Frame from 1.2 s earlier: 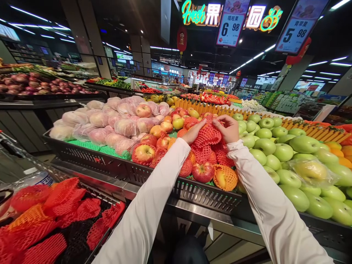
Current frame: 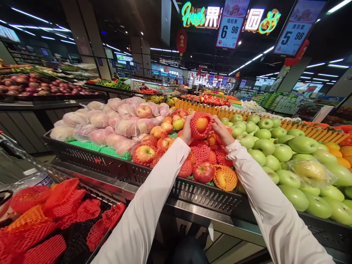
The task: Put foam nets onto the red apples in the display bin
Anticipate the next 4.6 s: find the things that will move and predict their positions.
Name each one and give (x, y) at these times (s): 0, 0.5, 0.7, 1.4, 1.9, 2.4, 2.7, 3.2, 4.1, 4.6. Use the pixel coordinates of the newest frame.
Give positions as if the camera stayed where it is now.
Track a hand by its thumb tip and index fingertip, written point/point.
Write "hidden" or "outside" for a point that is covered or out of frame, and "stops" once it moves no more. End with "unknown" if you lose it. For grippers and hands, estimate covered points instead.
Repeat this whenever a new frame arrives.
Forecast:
red apple: (201, 125) (206, 130) (207, 131) (215, 124) (220, 122) (210, 125) (182, 115) hidden hidden hidden
red foam net: (201, 126) (206, 130) (207, 131) (210, 126) (220, 122) (210, 125) (182, 115) hidden hidden hidden
red foam net: hidden hidden hidden hidden hidden hidden hidden hidden (212, 130) (214, 123)
left hand: (195, 111)/(208, 115) (204, 116)/(206, 122) (205, 118)/(206, 126) (206, 118)/(202, 120) (211, 124)/(206, 118) (215, 136)/(210, 116) (190, 120)/(174, 108) (181, 129)/(173, 128) (163, 123)/(161, 121) (164, 126)/(159, 123)
right hand: (211, 124)/(205, 119) (207, 126)/(201, 122) (206, 125)/(202, 122) (212, 119)/(215, 115) (227, 113)/(224, 113) (218, 116)/(208, 115) (221, 112)/(210, 115) (223, 113)/(210, 114) (215, 122)/(217, 119) (220, 124)/(216, 113)

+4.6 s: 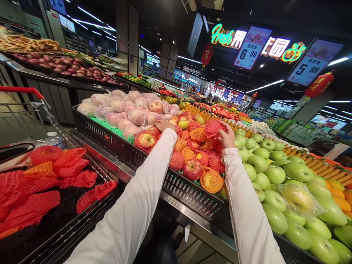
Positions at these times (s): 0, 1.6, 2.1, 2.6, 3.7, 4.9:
red apple: hidden (182, 108) (207, 127) (206, 128) (200, 123) (200, 123)
red foam net: (213, 129) (217, 135) (217, 138) (215, 134) (207, 117) (205, 120)
left hand: (170, 123)/(166, 120) (177, 105)/(181, 105) (203, 128)/(209, 123) (207, 129)/(210, 127) (208, 133)/(196, 112) (203, 133)/(201, 115)
right hand: (218, 131)/(218, 121) (218, 131)/(219, 126) (211, 132)/(215, 133) (214, 130)/(215, 129) (215, 127)/(217, 124) (210, 123)/(209, 126)

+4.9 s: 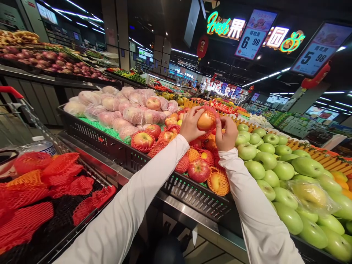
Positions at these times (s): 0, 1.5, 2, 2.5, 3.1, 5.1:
red apple: (205, 120) (212, 124) (218, 123) (211, 124) (171, 115) (166, 121)
red foam net: (210, 116) (210, 122) (210, 125) (210, 124) (172, 115) (167, 119)
left hand: (208, 130)/(206, 111) (204, 114)/(208, 114) (205, 117)/(205, 110) (216, 139)/(209, 115) (174, 122)/(166, 107) unknown
right hand: (218, 119)/(216, 123) (202, 132)/(216, 113) (210, 126)/(218, 114) (217, 121)/(209, 118) (219, 118)/(216, 117) (222, 119)/(222, 119)

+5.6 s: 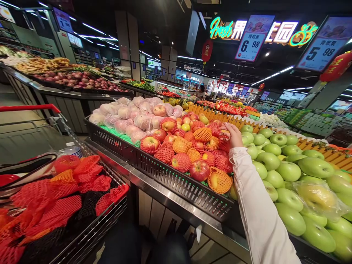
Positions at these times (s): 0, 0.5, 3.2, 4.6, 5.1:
yellow-green apple: (186, 128) (186, 128) hidden hidden (206, 111)
orange-red foam net: hidden hidden (228, 127) (220, 124) (218, 133)
right hand: (224, 123)/(224, 124) (219, 125)/(218, 127) (231, 126)/(230, 121) (235, 120)/(228, 118) (221, 124)/(218, 125)

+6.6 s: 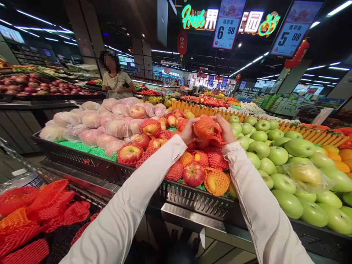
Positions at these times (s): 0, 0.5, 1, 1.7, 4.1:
yellow-green apple: (206, 128) (205, 129) (214, 122) (216, 120) (167, 115)
orange-red foam net: (207, 130) (206, 130) (212, 122) (212, 127) (172, 115)
left hand: (199, 116)/(208, 119) (200, 113)/(210, 119) (205, 116)/(205, 114) (211, 130)/(211, 122) (175, 114)/(164, 114)

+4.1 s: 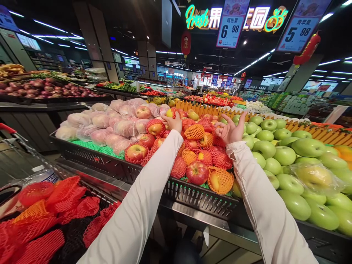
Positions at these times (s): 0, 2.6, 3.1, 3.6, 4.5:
yellow-green apple: (171, 115) hidden hidden hidden (175, 127)
orange-red foam net: (175, 115) hidden hidden hidden (175, 128)
right hand: (246, 109)/(221, 112) (240, 107)/(213, 111) (239, 107)/(211, 112) (240, 107)/(211, 112) (211, 119)/(215, 112)

